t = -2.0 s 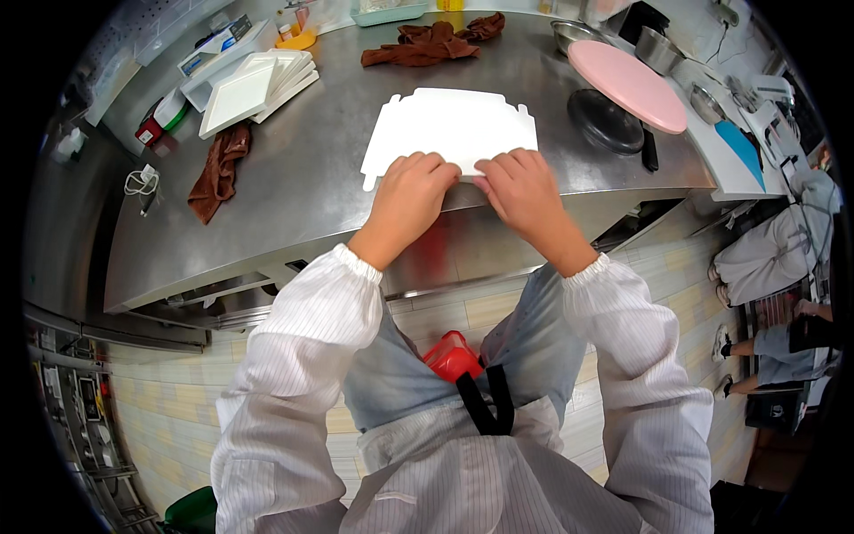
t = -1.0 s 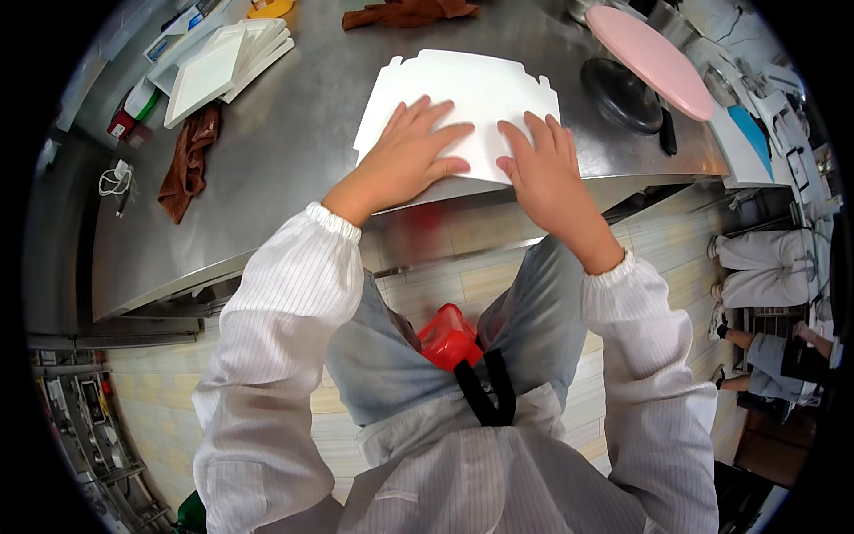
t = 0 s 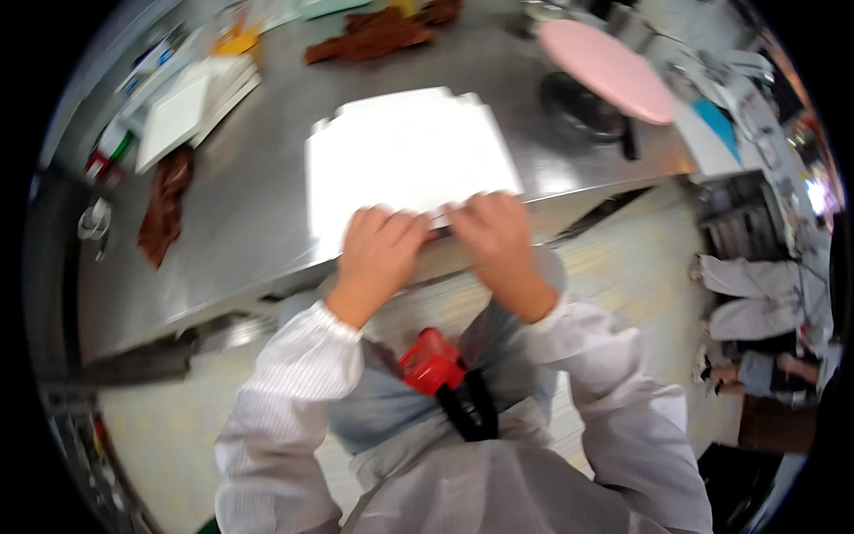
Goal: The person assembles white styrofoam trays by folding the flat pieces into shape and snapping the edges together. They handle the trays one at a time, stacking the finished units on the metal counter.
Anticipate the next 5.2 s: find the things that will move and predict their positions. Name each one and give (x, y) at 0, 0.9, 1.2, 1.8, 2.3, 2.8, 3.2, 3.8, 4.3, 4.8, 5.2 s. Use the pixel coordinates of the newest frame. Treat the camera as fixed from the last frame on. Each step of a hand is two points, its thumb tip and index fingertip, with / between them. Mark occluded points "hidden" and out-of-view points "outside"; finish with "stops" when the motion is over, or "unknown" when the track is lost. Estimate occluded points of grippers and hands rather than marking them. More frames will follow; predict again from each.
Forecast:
white foldable tray sheet: (408, 163) (399, 165) (403, 149) (404, 157) (385, 173) (378, 166) (382, 165) (383, 150) (380, 149) (374, 139) (387, 152)
left hand: (422, 234)/(423, 221) (362, 215)/(370, 210) (365, 207)/(356, 200) (342, 231)/(325, 200) (409, 249)/(413, 234) (366, 244)/(367, 227) (366, 250)/(373, 244) (370, 207)/(369, 205) (352, 216)/(332, 197) (370, 209)/(360, 186) (361, 217)/(349, 209)
right hand: (451, 230)/(448, 215) (410, 220)/(418, 215) (412, 205)/(421, 186) (514, 183)/(505, 166) (455, 250)/(448, 227) (425, 228)/(416, 220) (398, 241)/(401, 235) (391, 195)/(405, 191) (412, 192)/(427, 170) (386, 193)/(384, 171) (383, 212)/(392, 203)

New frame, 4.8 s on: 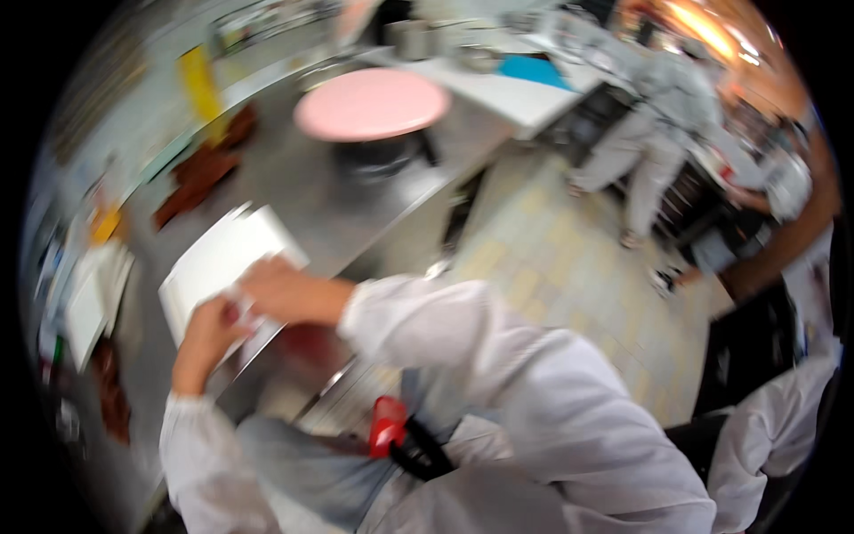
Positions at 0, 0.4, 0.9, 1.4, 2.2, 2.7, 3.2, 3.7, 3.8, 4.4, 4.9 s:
white foldable tray sheet: (229, 271) (243, 277) (235, 299) (236, 301) (233, 294) (240, 297) (247, 302) (251, 289) (251, 290) (249, 288) (243, 291)
left hand: (252, 329)/(237, 314) (247, 340)/(234, 338) (279, 350)/(267, 347) (279, 349)/(270, 345) (239, 376)/(202, 370) (219, 378)/(198, 363) (252, 376)/(227, 357) (295, 366)/(258, 341) (297, 365)/(259, 339) (290, 367)/(266, 337) (252, 357)/(258, 345)
right hand: (258, 311)/(249, 293) (264, 326)/(268, 316) (284, 322)/(282, 321) (306, 337)/(282, 330) (274, 354)/(240, 340) (262, 368)/(227, 355) (279, 378)/(246, 358) (316, 312)/(332, 310) (314, 308)/(331, 309) (321, 330)/(305, 304) (300, 312)/(305, 308)

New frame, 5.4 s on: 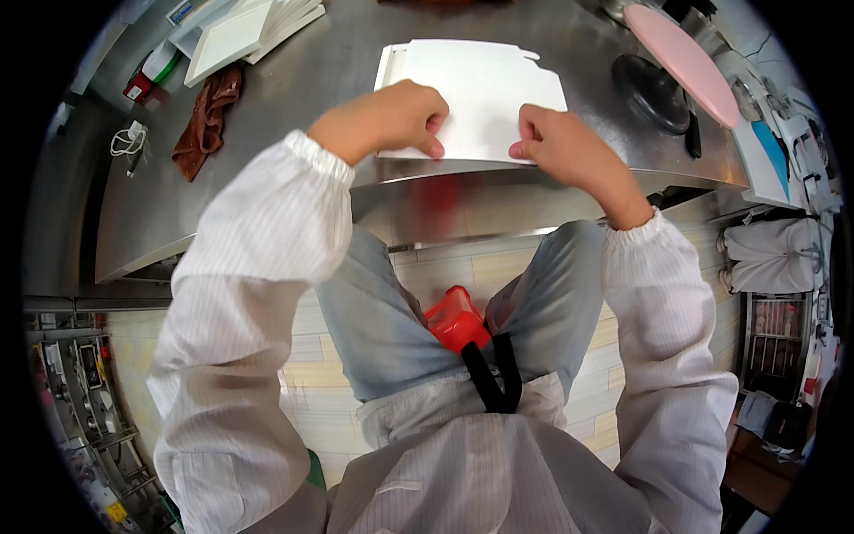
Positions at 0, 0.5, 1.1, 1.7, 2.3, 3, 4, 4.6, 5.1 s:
white foldable tray sheet: (470, 100) (465, 102) (468, 99) (437, 104) (430, 97) (423, 96) (426, 100) (429, 108) (429, 107)
left hand: (432, 152)/(416, 136) (373, 156)/(370, 125) (440, 155)/(449, 138) (376, 167)/(401, 134) (413, 152)/(420, 149) (439, 166)/(424, 143) (463, 185)/(467, 149) (447, 173)/(454, 150) (449, 177)/(455, 152)
right hand: (514, 146)/(537, 142) (516, 153)/(548, 141) (548, 176)/(542, 134) (465, 185)/(454, 165) (458, 154)/(470, 152) (457, 154)/(465, 132) (523, 154)/(544, 125) (486, 165)/(487, 156) (493, 154)/(495, 155)

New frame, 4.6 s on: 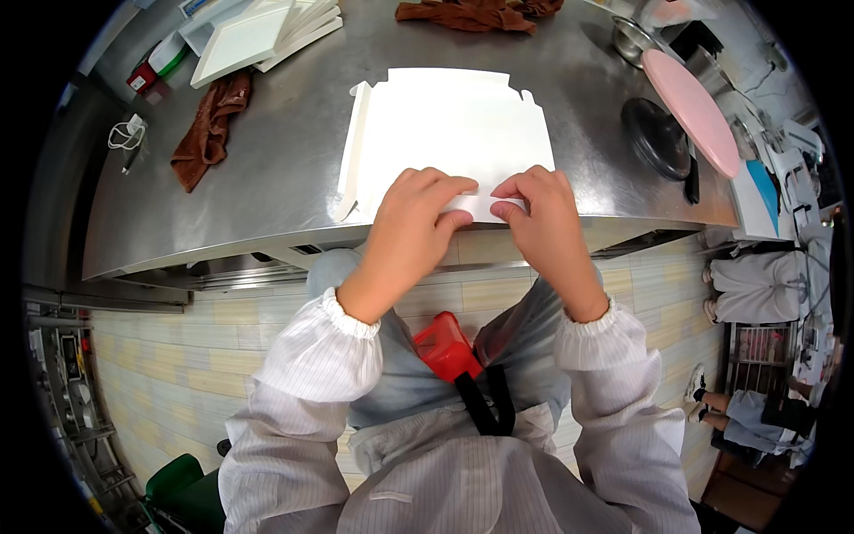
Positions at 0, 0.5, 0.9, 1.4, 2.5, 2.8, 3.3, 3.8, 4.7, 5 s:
left hand: (461, 212)/(470, 190) (462, 217)/(471, 193) (463, 223)/(467, 201) (434, 224)/(450, 208) (453, 191)/(428, 169) (442, 201)/(445, 186) (431, 244)/(455, 223) (439, 179)/(429, 173) (475, 265)/(472, 196) (487, 265)/(487, 196)
right hand: (498, 206)/(501, 198) (507, 196)/(508, 198) (499, 197)/(498, 199) (480, 224)/(483, 203) (465, 195)/(493, 176) (519, 201)/(524, 165) (483, 232)/(473, 201) (462, 181)/(491, 187) (525, 192)/(553, 189) (536, 188)/(551, 186)

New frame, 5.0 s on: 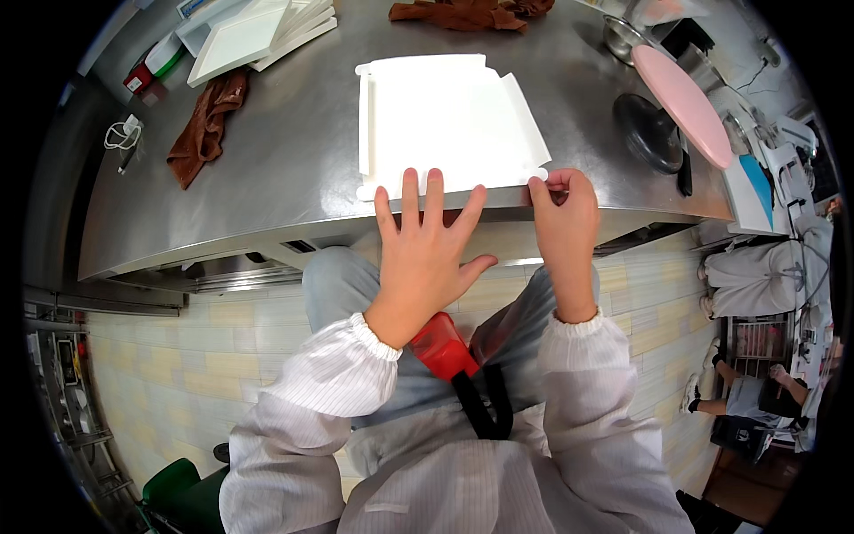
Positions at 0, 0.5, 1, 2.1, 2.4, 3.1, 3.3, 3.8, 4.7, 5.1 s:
white foldable tray sheet: (447, 125) (446, 123) (449, 122) (454, 123) (450, 125) (453, 132) (454, 132) (449, 135) (467, 134) (468, 134)
left hand: (482, 259)/(482, 190) (466, 242)/(444, 182) (439, 235)/(412, 185) (399, 175)/(406, 165) (395, 185)/(391, 172) (409, 191)/(407, 178) (439, 193)/(435, 189) (440, 215)/(449, 201) (427, 233)/(446, 195) (439, 216)/(443, 210)
right hand: (530, 181)/(545, 180) (504, 211)/(513, 178) (501, 218)/(508, 181) (510, 179)/(515, 175) (511, 178)/(513, 180) (504, 186)/(496, 182) (483, 191)/(478, 190) (488, 195)/(477, 195) (516, 212)/(501, 199) (518, 209)/(504, 199)

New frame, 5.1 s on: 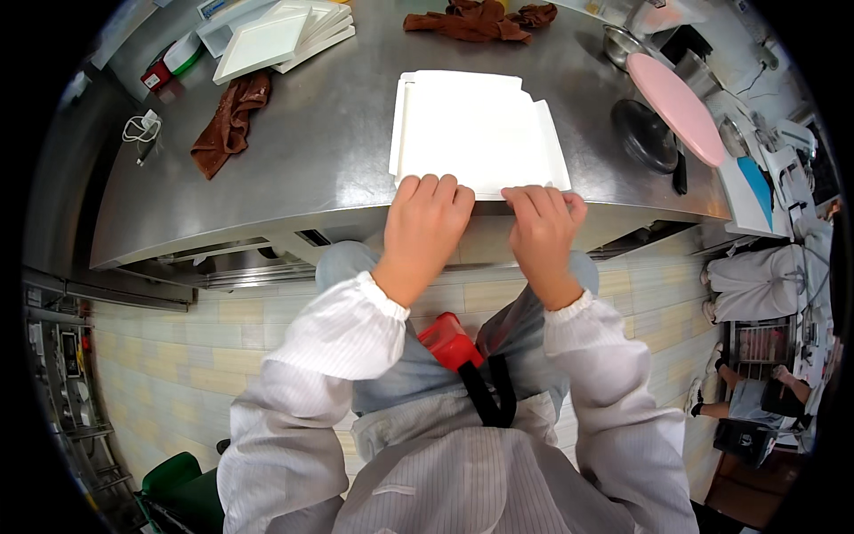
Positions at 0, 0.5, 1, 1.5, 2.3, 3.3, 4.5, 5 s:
white foldable tray sheet: (475, 135) (466, 126) (455, 125) (457, 125) (468, 151) (486, 164) (469, 146) (491, 129)
left hand: (449, 209)/(452, 204) (429, 180)/(427, 179) (420, 175)/(407, 161) (448, 191)/(428, 165) (463, 217)/(459, 197) (416, 217)/(414, 201) (468, 212)/(483, 201) (443, 192)/(446, 178)
right hand: (520, 203)/(508, 194) (509, 177)/(522, 181) (498, 163)/(515, 167) (465, 173)/(486, 154) (536, 207)/(530, 192) (570, 185)/(555, 177) (523, 217)/(522, 204) (543, 195)/(547, 187)

